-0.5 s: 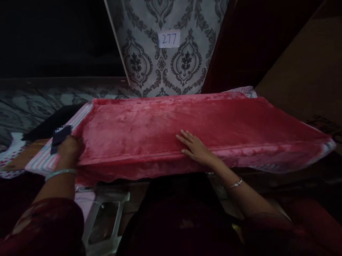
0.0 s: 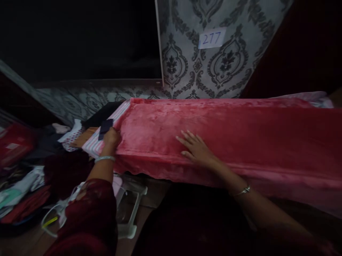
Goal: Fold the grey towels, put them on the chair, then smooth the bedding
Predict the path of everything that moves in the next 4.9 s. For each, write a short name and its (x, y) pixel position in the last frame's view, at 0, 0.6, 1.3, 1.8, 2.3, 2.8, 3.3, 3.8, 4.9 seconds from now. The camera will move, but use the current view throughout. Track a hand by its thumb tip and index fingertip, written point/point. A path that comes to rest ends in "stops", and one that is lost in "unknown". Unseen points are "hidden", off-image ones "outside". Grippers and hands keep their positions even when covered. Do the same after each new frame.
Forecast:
red plush blanket: (214, 135) (212, 137) (203, 136) (197, 137) (216, 133) (253, 131) (248, 131) (258, 131) (254, 131)
left hand: (119, 132)/(114, 132) (118, 133)/(115, 133) (114, 138)/(112, 139) (111, 138)/(110, 137) (119, 120)/(119, 120) (187, 140)/(189, 137) (180, 155)/(183, 144) (205, 151)/(212, 147) (204, 116)/(209, 114)
right hand: (180, 154)/(176, 141) (149, 157)/(144, 147) (139, 151)/(136, 152) (136, 149)/(134, 139) (147, 143)/(143, 135) (190, 119)/(182, 121) (179, 117)/(179, 107) (200, 105)/(198, 110) (205, 114)/(204, 107)

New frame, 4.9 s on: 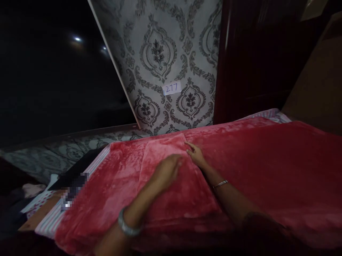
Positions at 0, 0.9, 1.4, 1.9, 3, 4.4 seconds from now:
red plush blanket: (235, 167) (235, 161) (233, 160) (240, 164) (255, 169) (247, 167)
left hand: (178, 163)/(184, 157) (173, 138)/(174, 137) (183, 139)/(183, 138) (184, 137)/(182, 133) (168, 185)/(165, 170) (186, 145)/(188, 146)
right hand: (187, 151)/(184, 143) (189, 151)/(186, 142) (188, 151)/(186, 140) (189, 151)/(187, 142) (201, 180)/(197, 163) (202, 192)/(195, 180)

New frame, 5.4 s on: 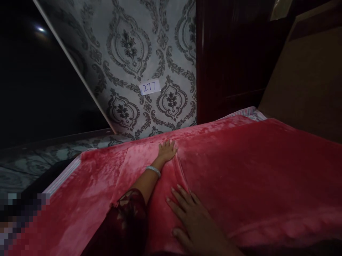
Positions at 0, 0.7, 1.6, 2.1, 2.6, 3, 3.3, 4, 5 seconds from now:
red plush blanket: (224, 174) (224, 174) (224, 174) (199, 155) (188, 161) (169, 159) (170, 163) (173, 161) (198, 171)
left hand: (177, 148)/(174, 142) (155, 164)/(153, 152) (117, 238)/(113, 217) (115, 252)/(114, 223) (107, 250)/(112, 242) outside/(61, 242) outside/(65, 249) (108, 251)/(110, 224) (100, 223)/(109, 205)
right hand: (175, 236)/(165, 200) (175, 228)/(167, 201) (142, 162)/(136, 153) (140, 158)/(137, 151) (136, 145)/(137, 143) (113, 146)/(115, 143) (116, 161)/(118, 159) (115, 158)/(116, 157) (153, 158)/(155, 150)

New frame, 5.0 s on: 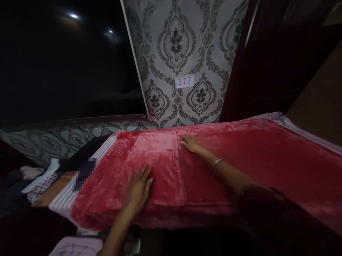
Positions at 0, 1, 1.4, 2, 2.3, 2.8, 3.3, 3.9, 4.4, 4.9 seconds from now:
left hand: (149, 179)/(150, 169) (166, 148)/(167, 144) (174, 158)/(171, 149) (178, 161)/(176, 151) (187, 173)/(179, 158) (181, 172)/(180, 159) (183, 157)/(183, 151) (192, 154)/(190, 144) (194, 154)/(191, 144) (196, 157)/(194, 146)
right hand: (182, 142)/(182, 136) (190, 161)/(188, 152) (193, 159)/(188, 152) (183, 152)/(179, 147) (183, 151)/(178, 148) (187, 169)/(183, 158) (203, 172)/(197, 167) (295, 161)/(292, 153) (329, 161)/(324, 154) (286, 145)/(284, 136)

